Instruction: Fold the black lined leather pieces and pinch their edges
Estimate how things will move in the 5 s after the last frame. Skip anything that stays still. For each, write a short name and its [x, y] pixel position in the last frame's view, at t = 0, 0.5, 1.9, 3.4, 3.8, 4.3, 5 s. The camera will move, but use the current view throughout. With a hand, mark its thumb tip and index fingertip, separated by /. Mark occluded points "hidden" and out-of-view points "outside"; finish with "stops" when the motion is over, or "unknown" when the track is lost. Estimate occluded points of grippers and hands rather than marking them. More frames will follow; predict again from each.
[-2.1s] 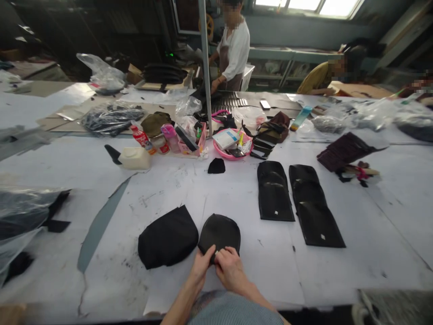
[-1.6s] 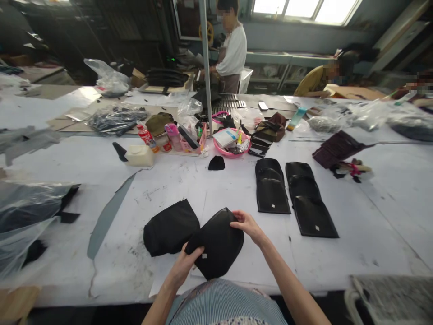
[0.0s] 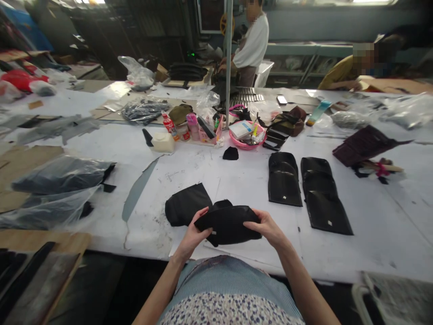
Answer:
black lined leather piece: [228, 224] [247, 228] [227, 227] [223, 229] [225, 232] [226, 232] [231, 236]
left hand: [213, 228]/[207, 210] [216, 236]/[215, 228] unknown
right hand: [244, 222]/[240, 215] [271, 228]/[270, 221] [254, 211]/[251, 206] [241, 217]/[241, 219] [243, 213]/[244, 215] [244, 215]/[246, 217] [243, 219]/[248, 221]

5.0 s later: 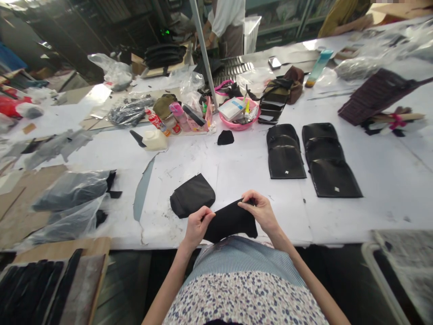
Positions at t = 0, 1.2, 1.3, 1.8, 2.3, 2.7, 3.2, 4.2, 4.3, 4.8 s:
black lined leather piece: [231, 221] [227, 227] [229, 228] [230, 228] [228, 229] [231, 227] [241, 230] [226, 233] [225, 233] [221, 231]
left hand: [214, 214]/[212, 220] [228, 218]/[223, 224] [229, 219]/[224, 224] [227, 218]/[224, 221] [227, 215]/[225, 225] [230, 221]/[227, 227] [235, 226]/[236, 226] [223, 231]/[222, 227] [222, 230]/[220, 227] [217, 227]/[217, 225]
right hand: [240, 204]/[245, 205] [229, 214]/[233, 213] [230, 215]/[234, 213] [233, 218]/[238, 217] [229, 223]/[234, 225] [231, 225]/[235, 228] [235, 219]/[238, 216] unknown

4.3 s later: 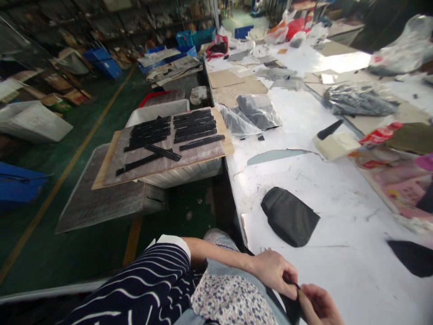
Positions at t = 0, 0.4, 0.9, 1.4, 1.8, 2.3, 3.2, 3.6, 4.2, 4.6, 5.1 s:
black lined leather piece: [292, 303] [296, 299] [301, 314] [303, 310] [306, 314] [309, 320] [310, 302] [300, 292] [301, 293] stops
left hand: [294, 297]/[294, 289] [298, 291]/[297, 286] [301, 296]/[301, 295] [306, 303]/[300, 304] [310, 310]/[303, 311] [309, 321]/[304, 315] [312, 291]/[300, 285] [304, 276]/[292, 272] [301, 271]/[290, 267] [303, 274]/[291, 269] [296, 270]/[291, 259]

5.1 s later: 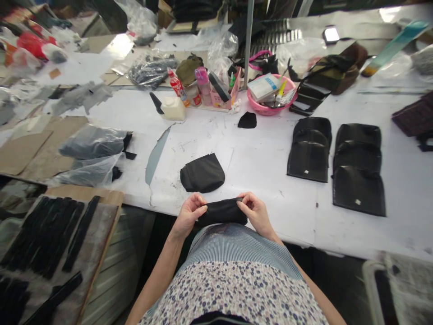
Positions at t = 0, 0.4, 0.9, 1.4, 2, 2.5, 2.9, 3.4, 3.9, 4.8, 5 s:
black lined leather piece: [223, 211] [225, 211] [228, 207] [229, 210] [229, 214] [229, 218] [230, 217] [235, 219] stops
left hand: [207, 207]/[203, 205] [222, 210]/[224, 211] [224, 204]/[224, 207] [225, 205]/[225, 209] [227, 209]/[226, 215] [232, 207]/[230, 212] [234, 209]/[231, 211] [236, 213]/[233, 216] stops
right hand: [239, 202]/[245, 208] [228, 208]/[233, 211] [236, 210]/[236, 201] [238, 205]/[237, 206] [234, 212]/[237, 213] [234, 216]/[237, 217] [235, 216]/[238, 216] [238, 213]/[237, 205] [240, 211]/[238, 206] [242, 224]/[242, 216] [241, 222]/[243, 220]

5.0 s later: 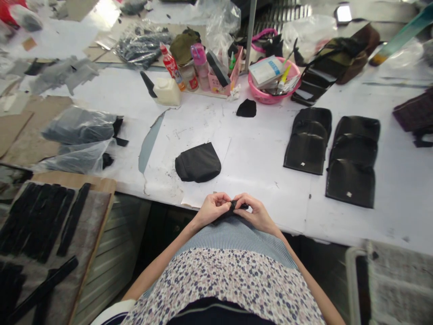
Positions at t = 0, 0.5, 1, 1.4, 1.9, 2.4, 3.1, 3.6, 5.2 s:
black lined leather piece: [233, 209] [229, 208] [230, 207] [230, 207] [224, 203] [223, 204] [223, 201] [225, 197] [197, 165]
black lined leather piece: [304, 153] [304, 153] [304, 153] [304, 153] [304, 153] [304, 153] [304, 153] [304, 153] [288, 175]
left hand: [232, 205]/[230, 206] [231, 203]/[230, 207] [233, 208]/[230, 206] [232, 207]/[227, 208] [215, 199]/[210, 203] [213, 193]/[210, 198] [204, 186]/[202, 191] [211, 178]/[208, 181] [208, 184]/[204, 182]
right hand: [236, 211]/[237, 210] [236, 203]/[236, 205] [235, 203]/[236, 205] [232, 203]/[233, 205] [238, 200]/[241, 202] [237, 199]/[240, 201] [250, 186]/[251, 194] [246, 181]/[244, 189] [273, 173]/[270, 175]

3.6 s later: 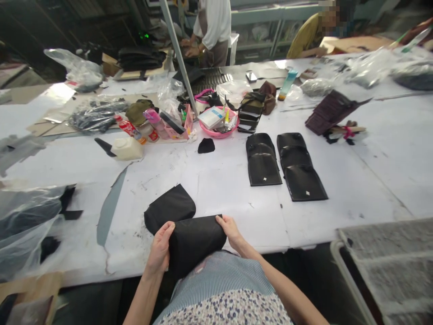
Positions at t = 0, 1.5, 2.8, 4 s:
black lined leather piece: [194, 243] [163, 215] [157, 220] [157, 220]
black lined leather piece: [264, 171] [253, 194] [212, 217] [205, 227]
black lined leather piece: [261, 150] [261, 150] [251, 185] [246, 184]
left hand: [178, 226]/[177, 230] [181, 231]/[177, 230] [201, 222]/[202, 215] [185, 232]/[183, 224]
right hand: [217, 214]/[219, 223] [240, 196]/[238, 199] [245, 184]/[239, 186] [217, 216]/[224, 215]

